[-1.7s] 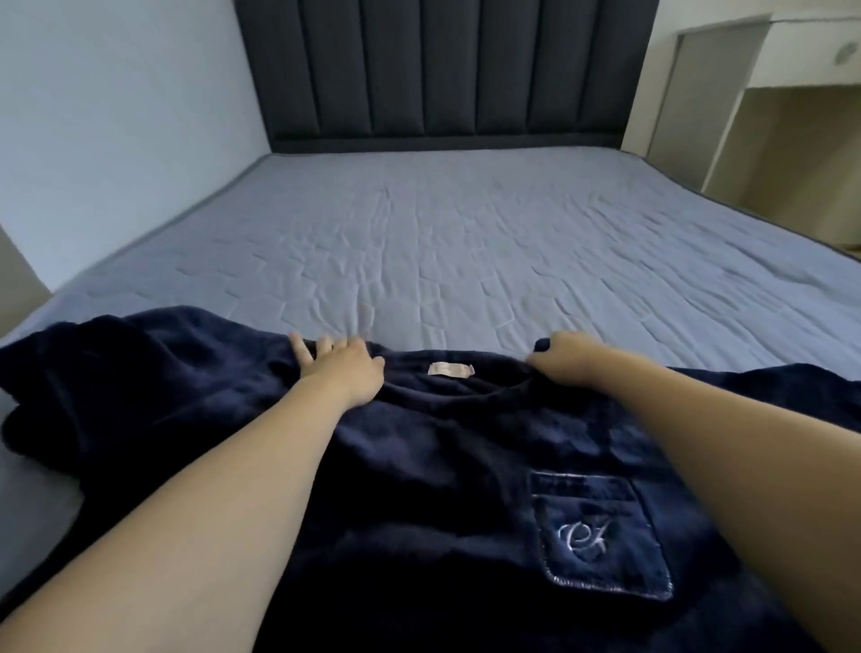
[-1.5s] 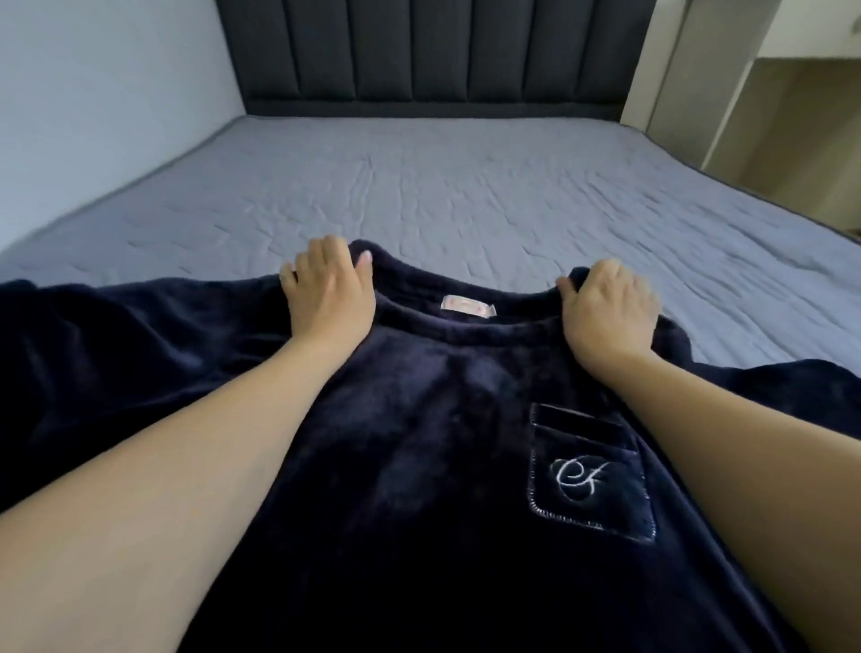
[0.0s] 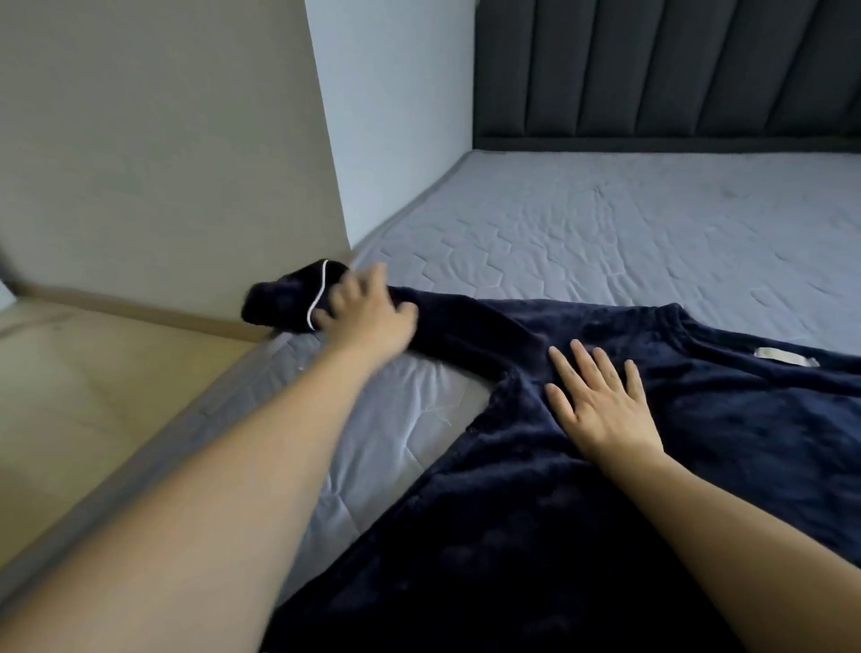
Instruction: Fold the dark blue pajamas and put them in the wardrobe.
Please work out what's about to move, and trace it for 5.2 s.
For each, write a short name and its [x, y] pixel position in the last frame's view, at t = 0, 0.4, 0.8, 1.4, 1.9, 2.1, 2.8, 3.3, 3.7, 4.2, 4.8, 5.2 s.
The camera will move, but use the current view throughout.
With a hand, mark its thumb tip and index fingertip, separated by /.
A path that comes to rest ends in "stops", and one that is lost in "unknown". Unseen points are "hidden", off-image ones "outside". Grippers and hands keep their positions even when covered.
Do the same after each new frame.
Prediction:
dark blue fleece pajama top: [632, 525] [618, 530] [628, 530] [622, 527] [654, 492] [629, 471] [668, 522] [689, 583] [704, 582] [704, 575] [701, 574] [666, 561]
left hand: [405, 308]/[380, 264] [449, 389]/[446, 392] [388, 316]/[358, 323] [341, 281]/[327, 298] [405, 307]/[386, 270] [455, 342]/[429, 318] [467, 404]/[470, 396] [472, 597]/[438, 570] outside unknown
right hand: [552, 386]/[558, 345] [554, 390]/[554, 356] [548, 392]/[552, 358] [548, 392]/[554, 358] [559, 347]/[562, 358] [524, 316]/[542, 298] [581, 390]/[594, 363] outside outside unknown

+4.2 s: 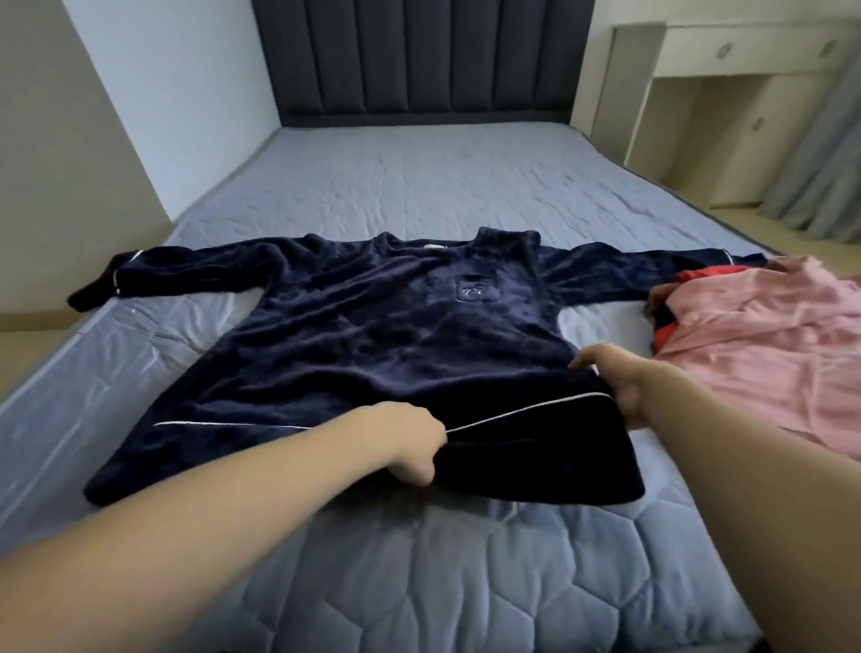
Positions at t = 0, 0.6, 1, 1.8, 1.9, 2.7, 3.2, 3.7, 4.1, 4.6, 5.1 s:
dark blue fleece pajama top: [404, 350] [425, 365] [423, 375] [423, 375] [423, 375] [431, 368] [439, 377] [415, 373] [411, 375] [378, 365] [361, 353]
left hand: [422, 470]/[427, 456] [420, 393]/[404, 366] [377, 387]/[354, 358] [405, 267]/[383, 255] [400, 255]/[384, 247] [368, 271]/[358, 262] [409, 275]/[405, 265] [372, 261]/[347, 259] [358, 262]/[313, 258] [218, 272]/[201, 276] [149, 256]/[141, 256]
right hand: [562, 370]/[562, 391] [554, 411]/[563, 377] [439, 375]/[465, 346] [460, 270]/[483, 253] [461, 260]/[487, 245] [496, 254]/[484, 246] [474, 261]/[490, 269] [457, 276]/[464, 265] [460, 282]/[464, 263] [330, 270]/[341, 270] [288, 273]/[292, 266]

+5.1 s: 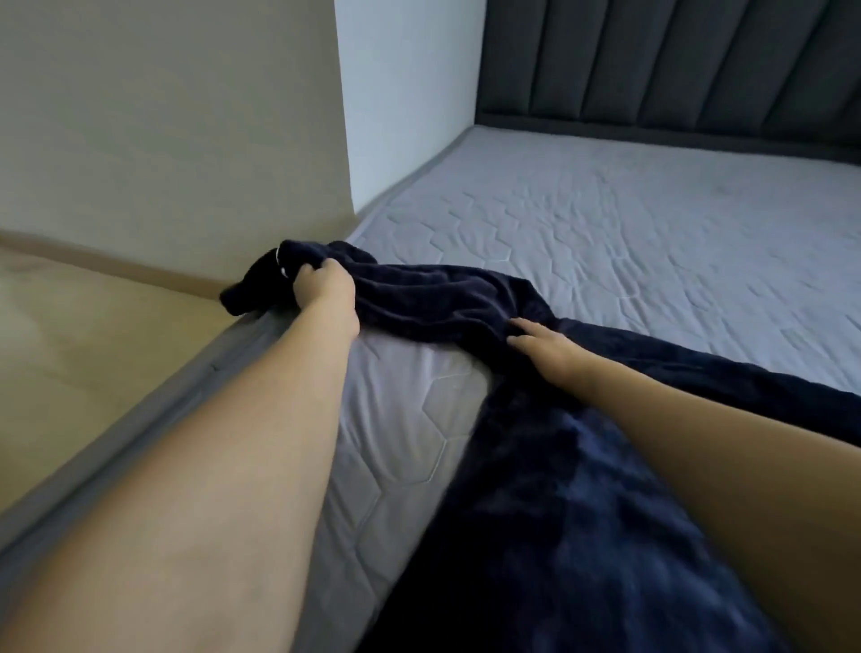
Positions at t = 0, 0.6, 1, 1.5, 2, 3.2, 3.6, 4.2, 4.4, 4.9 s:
dark blue fleece pajama top: [592, 498] [782, 626] [751, 588] [767, 607] [771, 617] outside outside outside outside [790, 568]
left hand: [331, 267]/[320, 262] [731, 473]/[790, 418] [573, 385]/[596, 333] [758, 393]/[699, 354] [803, 442]/[730, 379] outside outside outside/[860, 385] [654, 333]/[633, 360] [621, 324]/[596, 307]
right hand: [513, 335]/[512, 320] outside outside outside outside outside outside outside outside/[858, 229] outside

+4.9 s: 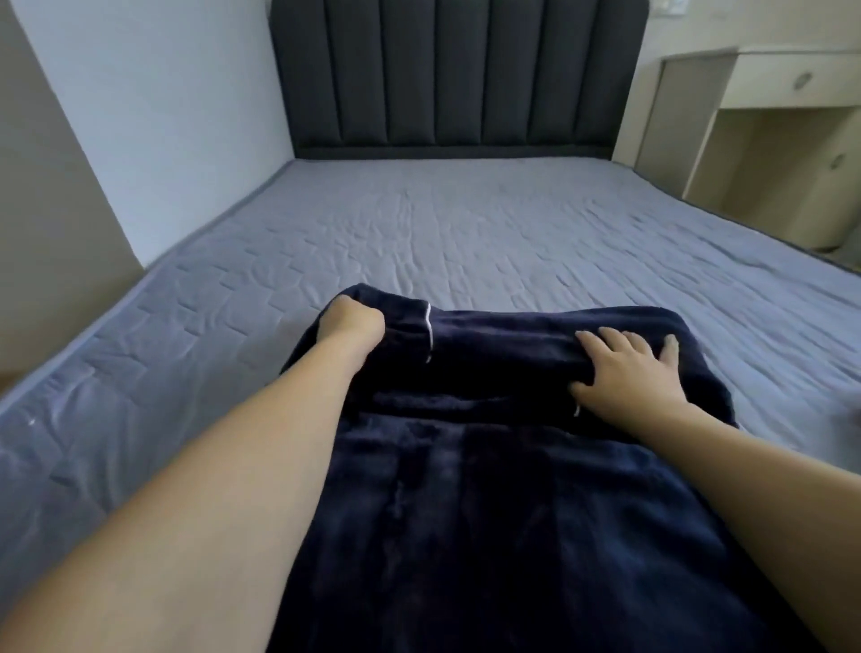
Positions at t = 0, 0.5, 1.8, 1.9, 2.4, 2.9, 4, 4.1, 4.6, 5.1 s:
dark blue fleece pajama top: [498, 471] [487, 482] [475, 478] [475, 473] [468, 481] [448, 496] [448, 496] [448, 496] [448, 496] [470, 523]
left hand: [360, 322]/[348, 311] [367, 321]/[347, 320] [504, 373]/[470, 332] [502, 371]/[471, 330] [504, 373]/[472, 331] [448, 347]/[425, 309] [419, 371]/[385, 335] [421, 371]/[385, 336] [393, 447]/[354, 411] outside
right hand: [573, 382]/[581, 328] [668, 434]/[652, 368] [610, 320]/[612, 321] [605, 312]/[598, 323] [616, 338]/[632, 350] [568, 376]/[574, 339] [542, 421]/[534, 366] [537, 420]/[529, 363] [593, 495]/[588, 432] outside

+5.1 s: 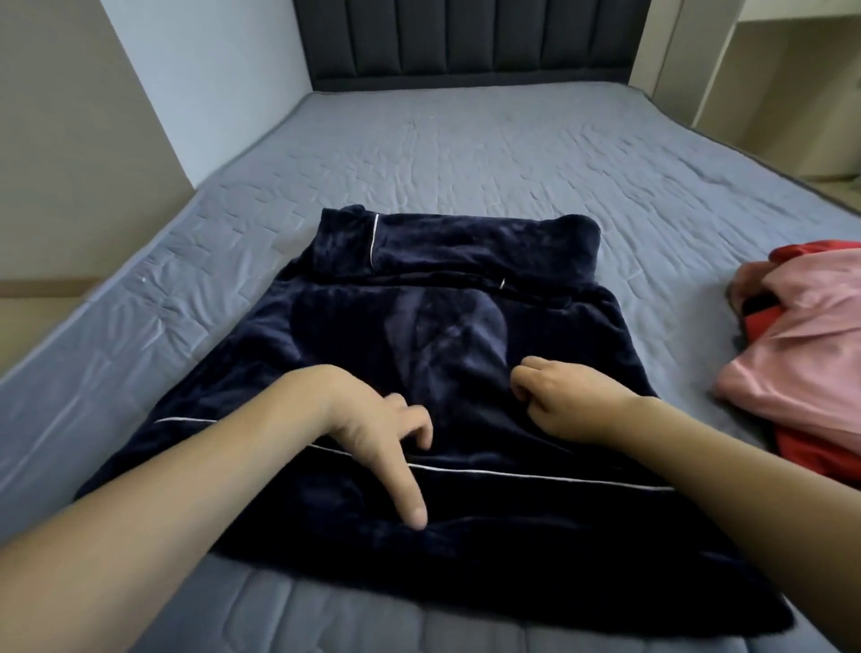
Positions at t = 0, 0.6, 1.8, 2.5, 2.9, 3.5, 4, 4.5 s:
dark blue fleece pajama top: [444, 377] [433, 355] [466, 321] [443, 328] [444, 323] [471, 326] [449, 315] [242, 85]
left hand: [429, 516]/[427, 445] [368, 417]/[376, 410] [358, 190]/[356, 182] [411, 234]/[384, 220] [370, 247]/[342, 216] [341, 260]/[323, 281] [284, 259]/[296, 271] outside
right hand: [530, 401]/[518, 399] [471, 475]/[470, 447] [571, 208]/[575, 207] [564, 241]/[576, 249] [563, 246]/[573, 243] [337, 204]/[375, 219] [307, 209]/[334, 219] outside

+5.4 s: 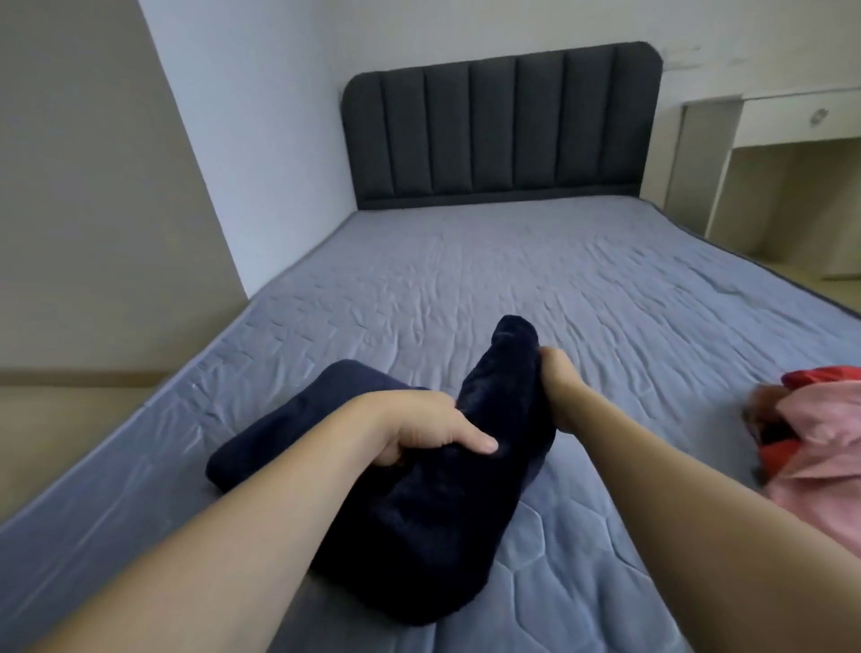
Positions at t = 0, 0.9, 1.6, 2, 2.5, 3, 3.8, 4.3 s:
dark blue fleece pajama top: [410, 485] [354, 469] [350, 470] [342, 427] outside hidden hidden hidden
left hand: [488, 456]/[488, 450] [287, 404]/[282, 436] [287, 417]/[277, 440] [289, 367]/[258, 411] outside unknown
right hand: [524, 357]/[518, 371] [335, 354]/[371, 383] [302, 371]/[337, 387] [334, 335]/[350, 347] outside unknown

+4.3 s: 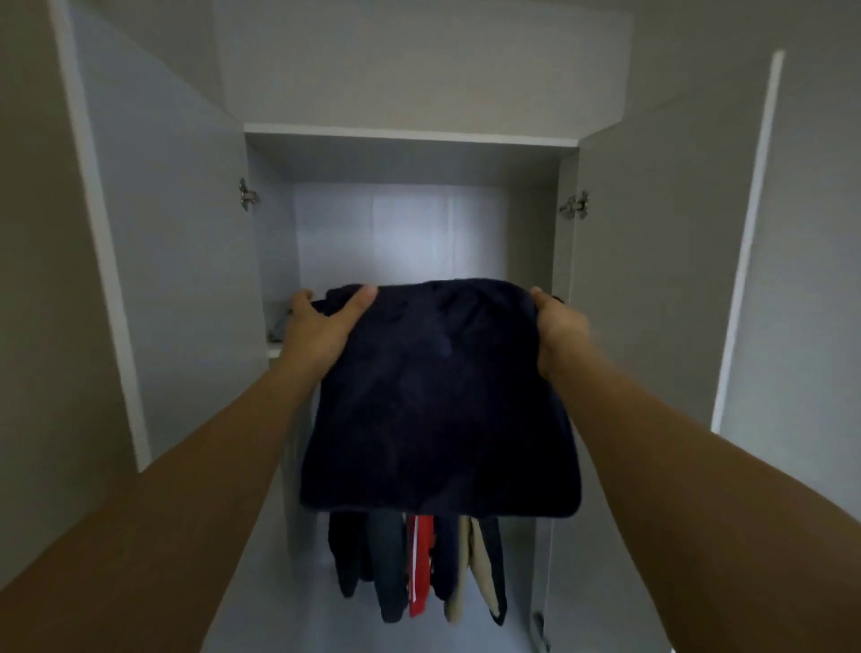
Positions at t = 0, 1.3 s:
dark blue fleece pajama top: [441, 401] [344, 281]
left hand: [374, 287]/[327, 296] [302, 242]/[293, 240]
right hand: [523, 290]/[524, 310] [376, 246]/[378, 248]

